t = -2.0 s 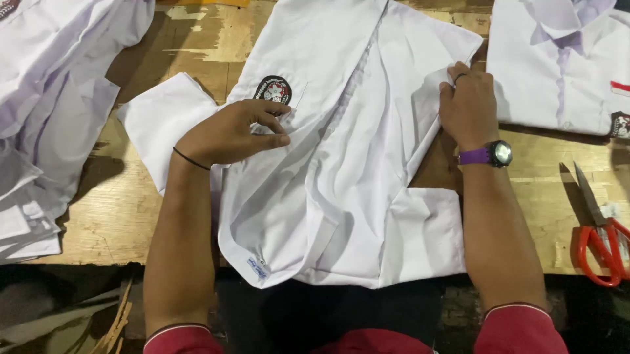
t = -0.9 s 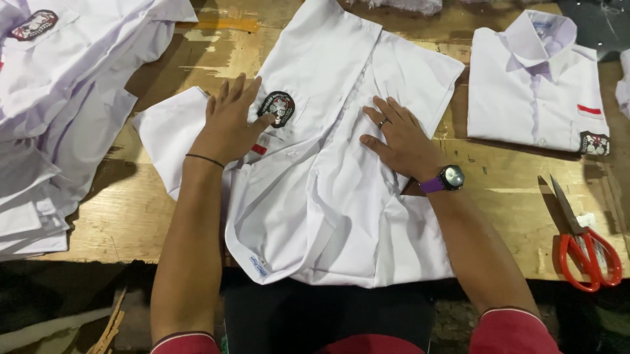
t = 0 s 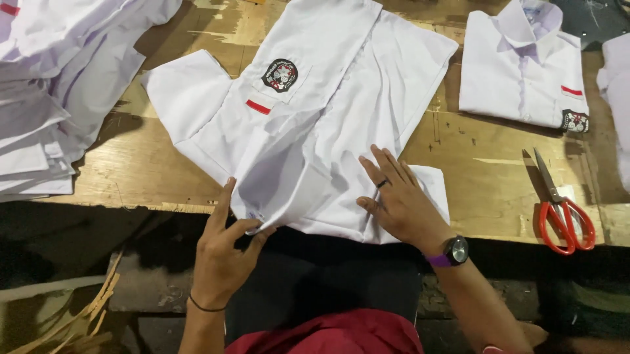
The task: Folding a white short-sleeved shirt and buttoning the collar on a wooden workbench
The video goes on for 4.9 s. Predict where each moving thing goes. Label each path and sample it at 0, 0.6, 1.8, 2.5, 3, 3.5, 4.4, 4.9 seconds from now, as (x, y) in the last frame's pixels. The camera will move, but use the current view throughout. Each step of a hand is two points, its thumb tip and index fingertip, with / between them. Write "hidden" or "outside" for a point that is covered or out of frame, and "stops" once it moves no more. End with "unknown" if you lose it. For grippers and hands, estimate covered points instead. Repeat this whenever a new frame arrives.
white short-sleeved shirt: (325, 123) (308, 129) (324, 146) (314, 141) (314, 142) (314, 141) (320, 148) (322, 138)
left hand: (270, 230)/(260, 228) (200, 224)/(185, 214) (179, 33)/(189, 40) outside (207, 31)/(216, 9) (267, 5)/(253, 8) (259, 1)/(257, 13) outside/(244, 3)
right hand: (358, 201)/(359, 159) (378, 41)/(376, 31) (464, 180)/(462, 194) (388, 279)/(372, 275) (377, 27)/(368, 21) (340, 10)/(339, 10) (352, 15)/(374, 24) (371, 2)/(376, 1)

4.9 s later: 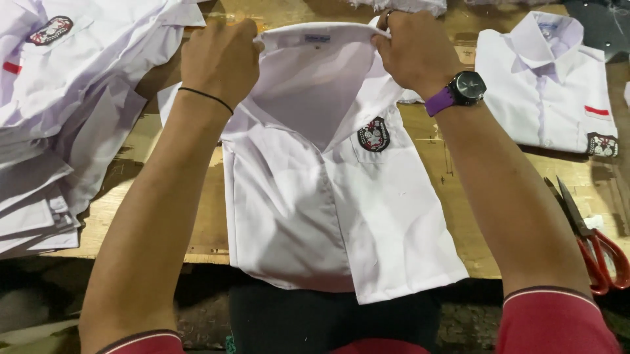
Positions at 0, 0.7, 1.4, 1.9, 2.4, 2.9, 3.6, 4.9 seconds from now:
white short-sleeved shirt: (330, 167) (330, 142) (339, 91) outside (331, 157) (325, 160) (324, 163) (328, 180)
left hand: (255, 44)/(245, 48) (268, 0)/outside unknown
right hand: (375, 38)/(381, 35) (412, 6)/(409, 20) outside outside (420, 260)/(410, 228) (416, 282)/(418, 272) (440, 216)/(453, 193) (355, 316)/(328, 305)

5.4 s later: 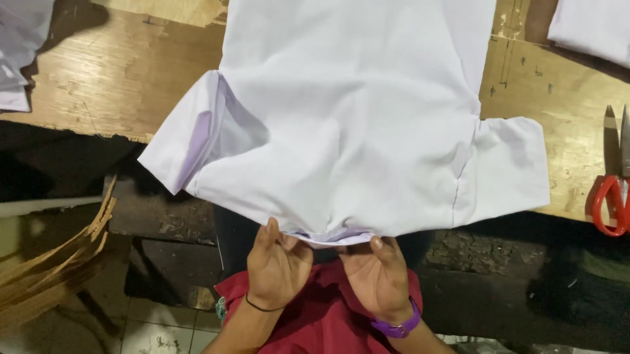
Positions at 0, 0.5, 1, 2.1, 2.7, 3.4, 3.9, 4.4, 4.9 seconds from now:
white short-sleeved shirt: (354, 88) (347, 103) (342, 105) (356, 99) (355, 104) (357, 113) (352, 101) stops
left hand: (273, 220)/(286, 213) (286, 234)/(310, 210) (272, 229)/(295, 220) (269, 222)/(279, 197) (268, 223)/(288, 201) (368, 269)/(354, 264) (374, 245)/(377, 240) (281, 242)/(268, 210) (207, 205)/(138, 179)
right hand: (371, 238)/(358, 222) (375, 248)/(369, 232) (385, 239)/(371, 212) (397, 228)/(380, 202) (413, 233)/(382, 206) (409, 257)/(410, 246) (417, 248)/(426, 251) (436, 216)/(442, 212) (328, 173)/(339, 170)

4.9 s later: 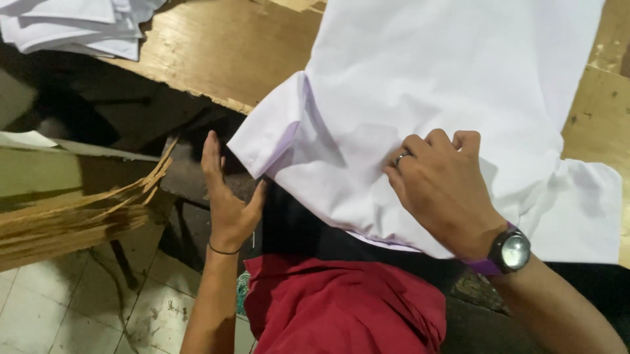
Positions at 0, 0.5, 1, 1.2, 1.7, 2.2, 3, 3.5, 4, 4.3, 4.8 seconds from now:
white short-sleeved shirt: (438, 103) (436, 92) (437, 97) (439, 99) (421, 112) (420, 115) (426, 121) (419, 120) (418, 116) (423, 113) (432, 115)
left hand: (263, 179)/(212, 140) (207, 131)/(222, 129) (223, 171)/(233, 149) (312, 216)/(315, 194) (347, 246)/(350, 239) (367, 266)/(376, 245) (342, 278)/(359, 268) (338, 257)/(347, 244) (332, 238)/(345, 223) (345, 241)/(360, 228) (339, 221)/(363, 206)
right hand: (387, 169)/(398, 169) (369, 312)/(377, 314) (395, 275)/(380, 259) (433, 270)/(405, 240) (403, 258)/(400, 240) (404, 271)/(397, 258) (413, 281)/(411, 252) outside/(439, 345) (407, 178)/(413, 157) (406, 169)/(408, 171) (458, 326)/(465, 332)

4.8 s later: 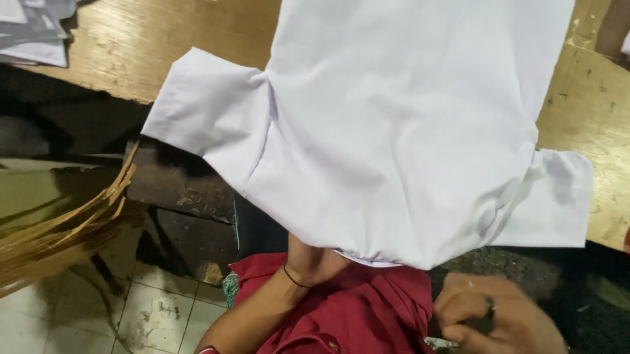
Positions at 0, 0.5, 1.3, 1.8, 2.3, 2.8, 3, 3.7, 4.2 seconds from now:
white short-sleeved shirt: (408, 98) (417, 97) (418, 93) (422, 95) (424, 93) (429, 92) (421, 91) (420, 95) (406, 104)
left hand: (320, 216)/(343, 199) (326, 243)/(332, 252) (307, 242)/(311, 248) (308, 230)/(332, 214) (364, 264)/(372, 249) (359, 273)/(364, 247) (376, 269)/(374, 263) (311, 234)/(315, 223) (363, 266)/(362, 236)
right hand: (443, 329)/(450, 331) (391, 269)/(392, 246) (408, 267)/(399, 270) (425, 253)/(408, 296) (415, 265)/(406, 261) (409, 269)/(391, 252) (381, 266)/(392, 237) (397, 261)/(401, 249) (400, 265)/(388, 256)

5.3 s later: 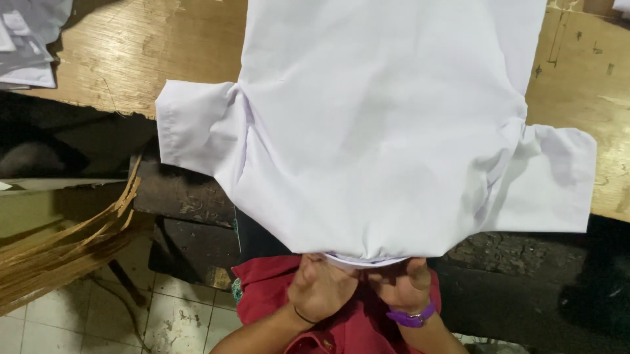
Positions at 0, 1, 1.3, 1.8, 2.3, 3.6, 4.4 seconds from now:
white short-sleeved shirt: (384, 93) (383, 85) (372, 88) (379, 86) (398, 83) (398, 91) (400, 88)
left hand: (312, 270)/(322, 250) (356, 251)/(361, 220) (322, 248)/(312, 223) (244, 198)/(253, 168) (137, 141)/(148, 125) (174, 189)/(157, 158) (142, 118)/(146, 96)
right hand: (419, 260)/(380, 238) (417, 242)/(394, 245) (392, 253)/(389, 252) (504, 234)/(500, 197) (547, 235)/(553, 185) (587, 244)/(596, 197) (620, 223)/outside

